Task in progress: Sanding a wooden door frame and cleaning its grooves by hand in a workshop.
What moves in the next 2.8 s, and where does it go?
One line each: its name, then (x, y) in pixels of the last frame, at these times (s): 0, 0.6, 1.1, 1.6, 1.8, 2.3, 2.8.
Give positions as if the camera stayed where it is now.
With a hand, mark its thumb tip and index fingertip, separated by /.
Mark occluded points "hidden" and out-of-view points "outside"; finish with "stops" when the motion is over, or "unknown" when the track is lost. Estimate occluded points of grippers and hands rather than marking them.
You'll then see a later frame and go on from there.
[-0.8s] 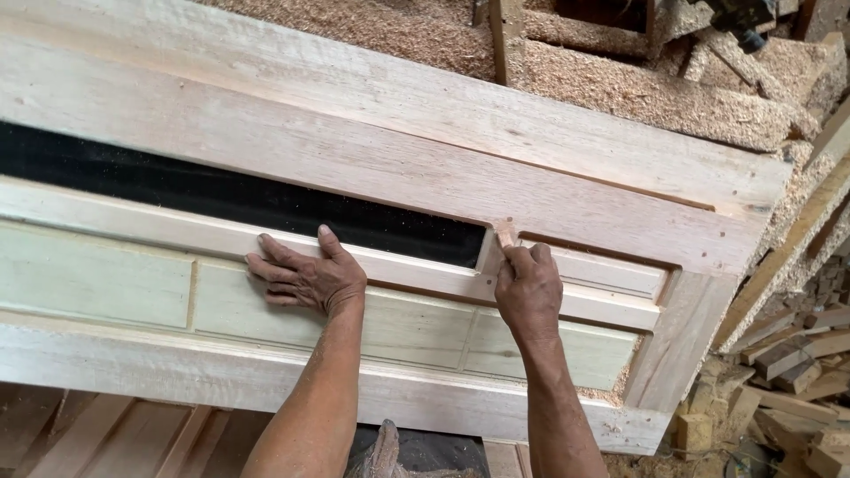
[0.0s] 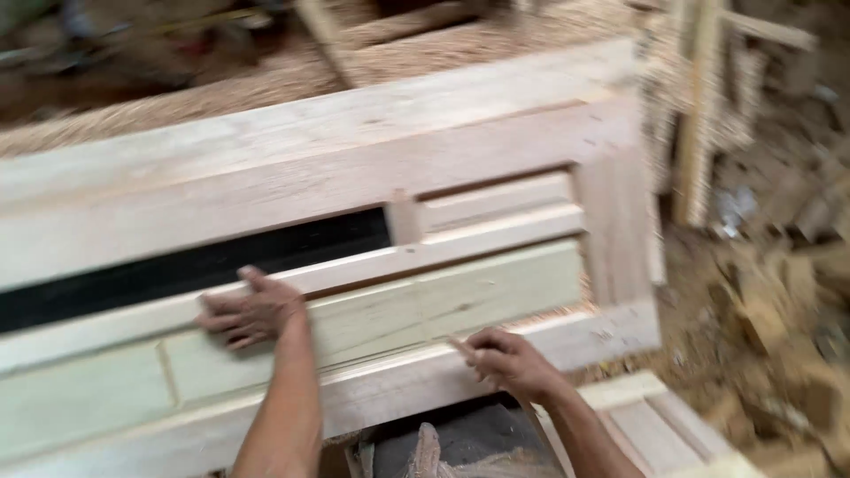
thin pointed wooden stick: (467, 353) (648, 417) (665, 466) outside (623, 461) (537, 446) outside
left hand: (237, 270)/(199, 301) (431, 343)/(390, 322) (635, 334)/(633, 285) outside/(585, 420) (455, 468)/(446, 446) outside outside
right hand: (475, 359)/(466, 349) (649, 399)/(631, 379) (678, 450)/(671, 434) (620, 459)/(611, 448) (630, 445)/(623, 433) (532, 432)/(517, 416) outside

